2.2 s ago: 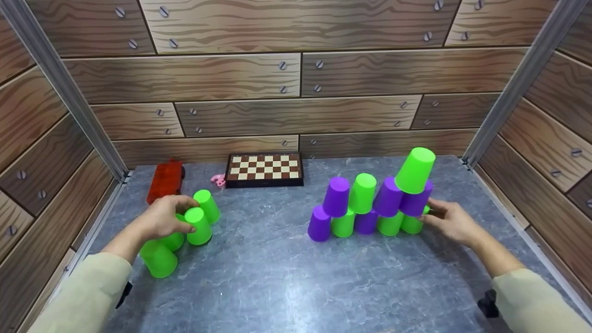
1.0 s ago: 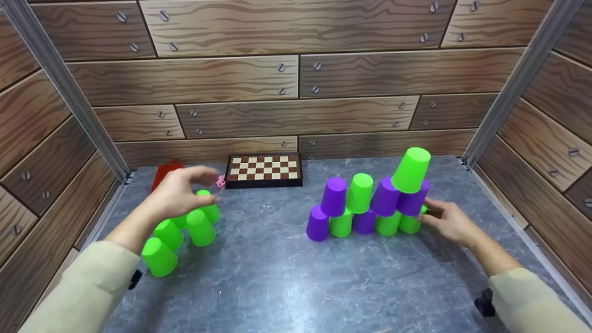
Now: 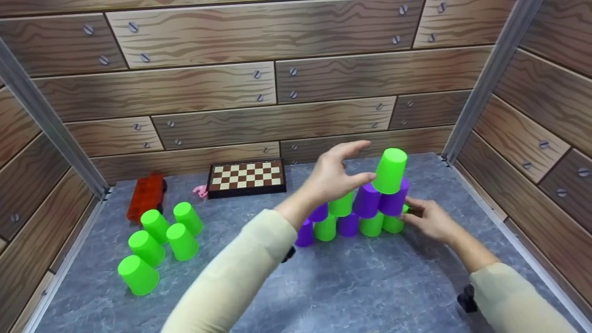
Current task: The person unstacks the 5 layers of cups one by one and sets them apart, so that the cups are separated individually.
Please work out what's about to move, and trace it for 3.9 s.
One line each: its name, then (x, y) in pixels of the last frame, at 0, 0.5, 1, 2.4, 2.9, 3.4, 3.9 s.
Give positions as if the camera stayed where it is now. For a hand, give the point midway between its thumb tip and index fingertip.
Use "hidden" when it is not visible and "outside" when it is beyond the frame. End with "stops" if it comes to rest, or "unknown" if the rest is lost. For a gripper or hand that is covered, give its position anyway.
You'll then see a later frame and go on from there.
green plastic cup: (389, 171) (391, 170) (369, 168) (192, 251) (177, 267) stops
left hand: (378, 163) (404, 161) (381, 159) (201, 241) (187, 257) stops

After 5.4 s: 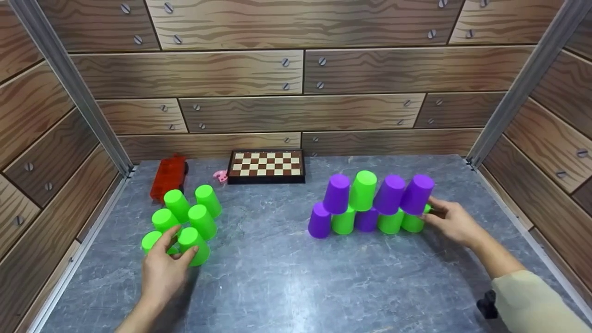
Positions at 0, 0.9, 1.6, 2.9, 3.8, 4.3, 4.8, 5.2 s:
purple plastic cup: (337, 194) (337, 194) (337, 194) (249, 167) (231, 193) (230, 197) stops
left hand: (199, 238) (309, 187) (352, 184) (261, 162) (245, 188) (244, 193) stops

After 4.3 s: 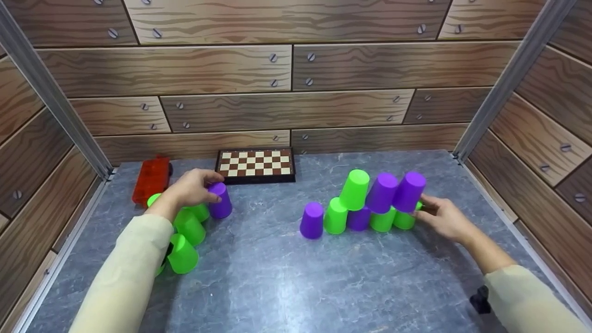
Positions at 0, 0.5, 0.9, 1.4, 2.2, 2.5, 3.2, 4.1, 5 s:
green plastic cup: (354, 190) (354, 190) (354, 190) (354, 190) (354, 190) (354, 190) (353, 188) (269, 172) (227, 208)
left hand: (233, 194) (233, 196) (234, 197) (233, 182) (338, 169) (367, 177) (368, 181) (283, 165) (242, 202)

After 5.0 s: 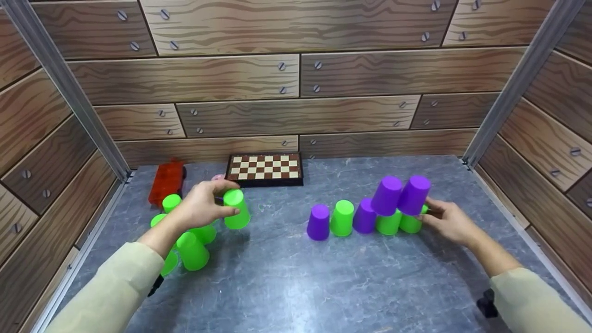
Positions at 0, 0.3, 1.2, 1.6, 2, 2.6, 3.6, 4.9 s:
green plastic cup: (236, 209) (228, 219) stops
purple plastic cup: (387, 196) (387, 196) (387, 196) (387, 196) (387, 196) (387, 196) (387, 196) (303, 195)
left hand: (250, 203) (243, 213) (242, 220) (241, 221) (241, 220) (258, 193) (401, 186) (320, 188)

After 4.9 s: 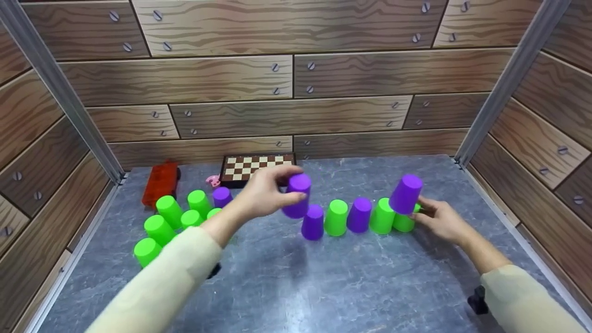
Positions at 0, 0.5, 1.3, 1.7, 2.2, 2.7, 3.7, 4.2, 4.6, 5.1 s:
purple plastic cup: (297, 195) (249, 210) (218, 243) stops
left hand: (313, 188) (267, 202) (234, 237) (232, 238) (230, 243) (229, 244) (331, 182) (405, 181) (420, 183) (413, 183)

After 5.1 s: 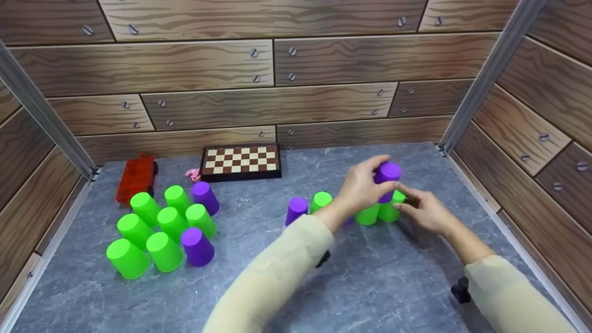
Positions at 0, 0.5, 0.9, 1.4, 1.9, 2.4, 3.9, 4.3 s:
purple plastic cup: (387, 181) (307, 164) (259, 173) (233, 189) (231, 194) stops
left hand: (398, 173) (323, 155) (274, 169) (251, 184) (246, 190) (246, 192) (312, 203) (309, 207)

